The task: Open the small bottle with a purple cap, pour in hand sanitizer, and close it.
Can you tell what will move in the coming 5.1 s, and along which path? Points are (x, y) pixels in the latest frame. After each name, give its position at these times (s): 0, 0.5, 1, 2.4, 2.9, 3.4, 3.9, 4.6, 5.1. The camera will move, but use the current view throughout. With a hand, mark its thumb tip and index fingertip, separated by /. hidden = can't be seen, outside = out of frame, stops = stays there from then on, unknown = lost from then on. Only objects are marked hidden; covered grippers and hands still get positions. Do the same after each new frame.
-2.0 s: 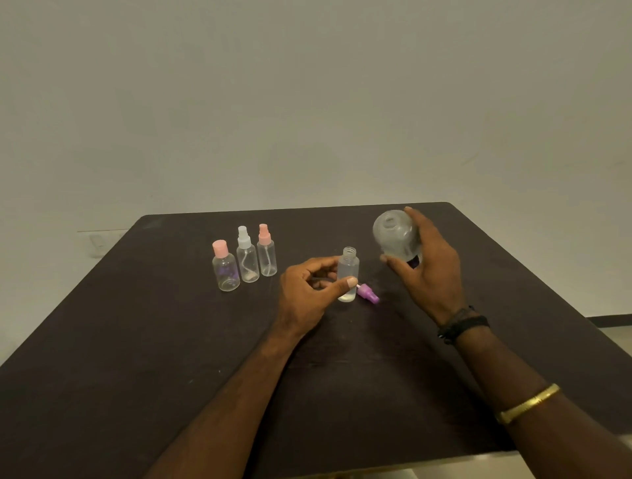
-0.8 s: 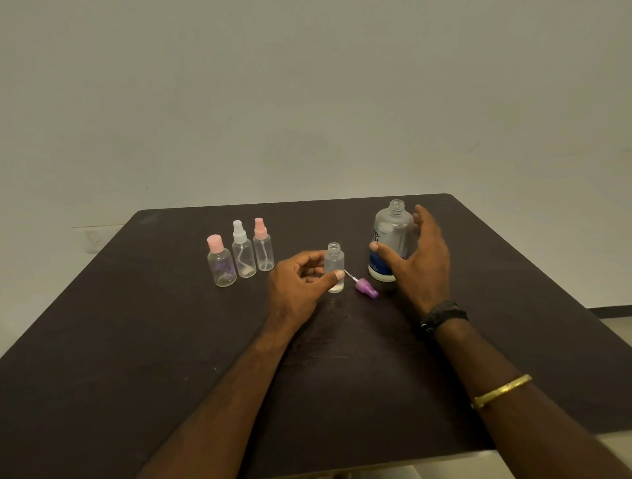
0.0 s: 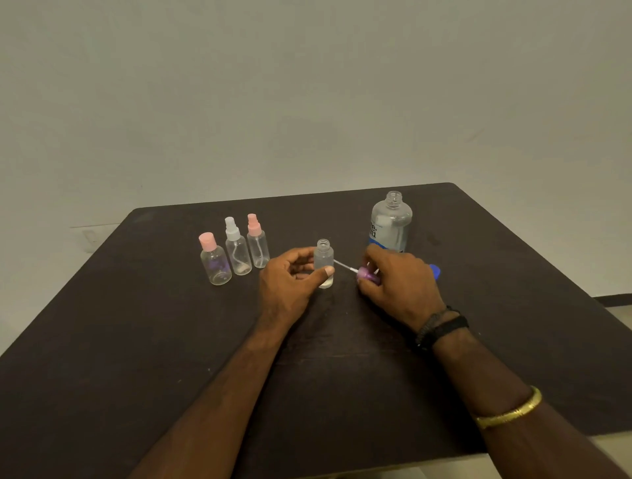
small clear bottle for purple cap: (324, 264) (324, 262) (336, 270) (345, 281) (345, 279) (345, 278) (347, 278) (340, 275) (306, 239)
purple spray cap: (367, 276) (395, 236) (378, 233) (351, 250) (351, 251) (352, 250) (352, 249) (343, 247) (309, 211)
left hand: (330, 268)/(317, 247) (329, 267)/(316, 245) (343, 274)/(332, 250) (352, 281)/(344, 258) (352, 282)/(343, 258) (352, 282)/(343, 258) (352, 280)/(343, 257) (343, 274)/(336, 255) (301, 256)/(284, 236)
right hand: (358, 273)/(367, 266) (394, 232)/(391, 227) (373, 238)/(382, 217) (345, 260)/(351, 231) (351, 256)/(352, 225) (347, 258)/(353, 224) (347, 257)/(354, 227) (338, 267)/(346, 235) (301, 228)/(314, 201)

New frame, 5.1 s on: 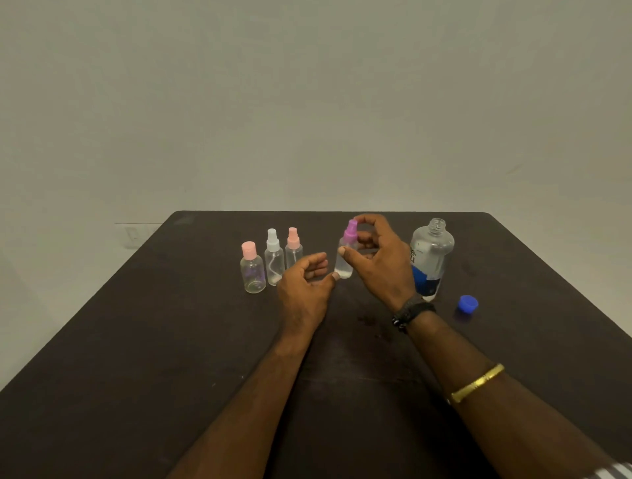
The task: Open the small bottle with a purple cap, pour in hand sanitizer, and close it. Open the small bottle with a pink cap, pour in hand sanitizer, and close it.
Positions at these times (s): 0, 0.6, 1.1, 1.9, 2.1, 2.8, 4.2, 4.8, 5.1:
small clear bottle for purple cap: (346, 258) (332, 262) stops
purple spray cap: (351, 230) (333, 237) stops
small clear bottle for pink spray cap: (293, 256) (293, 256) (293, 256) (291, 254) (291, 254) (331, 249) (372, 302) stops
pink spray cap: (293, 237) (293, 237) (293, 237) (293, 234) (294, 233) (341, 215) (378, 269) stops
left hand: (337, 274)/(321, 252) (322, 274)/(313, 256) (320, 271)/(313, 255) (311, 271)/(315, 279) (312, 271)/(315, 278) (336, 272)/(324, 274) (373, 293)/(367, 277) stops
right hand: (341, 247)/(356, 221) (326, 254)/(338, 229) (321, 250)/(341, 224) (294, 228)/(290, 222) (294, 229)/(291, 223) (339, 211)/(340, 202) (369, 273)/(376, 242) (364, 275)/(382, 244) (369, 277)/(379, 247)

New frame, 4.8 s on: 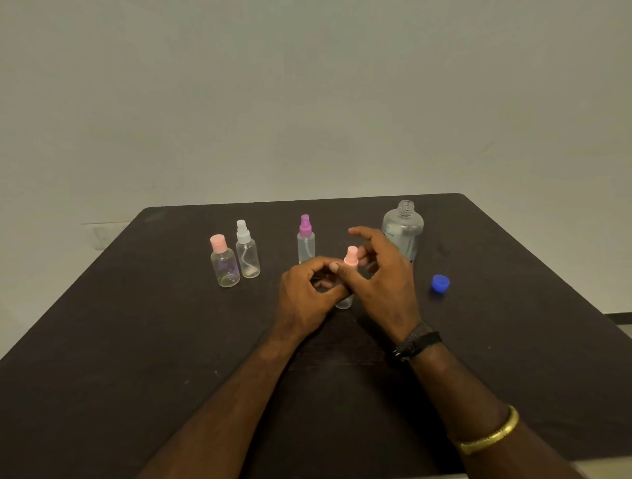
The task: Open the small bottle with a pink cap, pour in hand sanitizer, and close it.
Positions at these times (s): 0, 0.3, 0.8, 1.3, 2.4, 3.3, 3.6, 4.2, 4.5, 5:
small clear bottle for pink spray cap: (345, 289) (343, 289) (342, 287) (341, 282) (338, 277) (345, 280) stops
pink spray cap: (351, 257) (351, 257) (350, 253) (351, 245) (381, 272) (366, 295) (369, 301) stops
left hand: (348, 282)/(344, 264) (348, 280)/(343, 262) (348, 279)/(342, 259) (350, 277)/(339, 257) (346, 275)/(330, 254) (350, 281)/(337, 260) stops
right hand: (335, 261)/(351, 229) (340, 263)/(348, 232) (339, 263)/(350, 229) (347, 254)/(349, 220) (369, 270)/(372, 269) (356, 294)/(360, 272) (372, 263)/(377, 252) (380, 246)/(420, 210) (384, 243)/(420, 211) (378, 247)/(418, 206)

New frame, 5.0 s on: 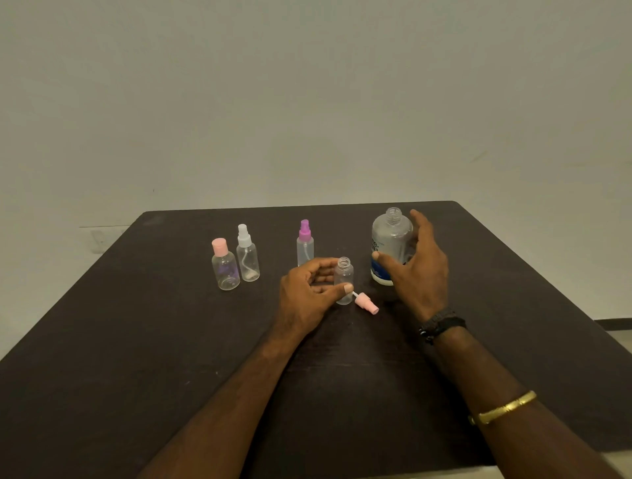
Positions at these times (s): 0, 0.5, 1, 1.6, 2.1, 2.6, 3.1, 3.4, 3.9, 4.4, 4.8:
right hand: (375, 252)/(413, 212) (376, 260)/(391, 216) (387, 259)/(385, 218) (391, 250)/(384, 219) (394, 248)/(386, 216) (397, 247)/(386, 215) (398, 248)/(388, 214) (399, 248)/(387, 215) stops

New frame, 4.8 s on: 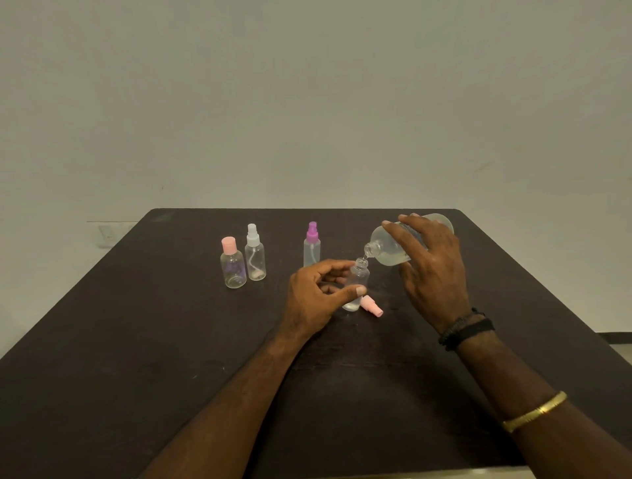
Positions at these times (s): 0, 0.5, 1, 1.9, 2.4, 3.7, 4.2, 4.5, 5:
large hand sanitizer bottle: (405, 240) (405, 240) (405, 240) (405, 240) (405, 241) (404, 243) (400, 247) (393, 249) (396, 253)
left hand: (361, 285)/(352, 260) (361, 286)/(351, 261) (361, 287)/(352, 261) (361, 287)/(350, 262) (361, 287)/(351, 263) (360, 288)/(351, 264) (360, 286)/(350, 262) (359, 283)/(345, 258) (353, 279)/(338, 257)
right hand: (410, 254)/(395, 220) (408, 254)/(395, 220) (407, 254)/(395, 220) (408, 255)/(394, 221) (408, 256)/(394, 222) (407, 258)/(393, 224) (400, 263)/(393, 227) (386, 269)/(397, 224) (382, 258)/(415, 220)

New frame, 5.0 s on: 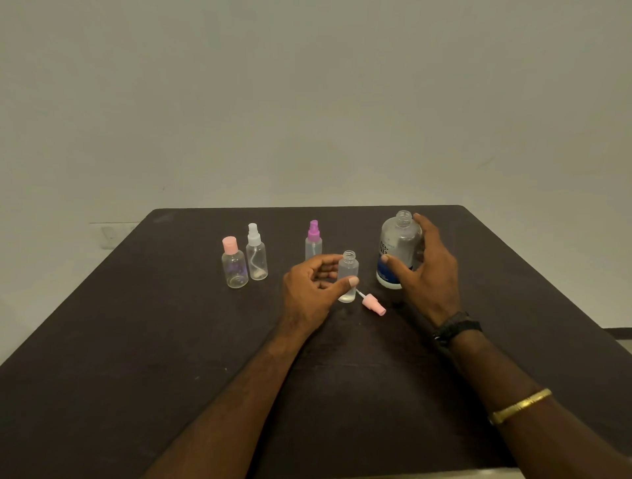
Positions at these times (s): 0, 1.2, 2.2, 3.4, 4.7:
small clear bottle for pink spray cap: (348, 277) (344, 277) (342, 277) (350, 287) (354, 290)
pink spray cap: (374, 304) (374, 304) (396, 259) (358, 260) (362, 263)
left hand: (354, 278)/(339, 255) (350, 280)/(337, 256) (348, 279)/(333, 256) (358, 287)/(347, 264) (359, 288)/(350, 266)
right hand: (384, 256)/(417, 217) (361, 276)/(373, 265) (389, 266)/(394, 251) (353, 268)/(358, 245) (355, 268)/(362, 245)

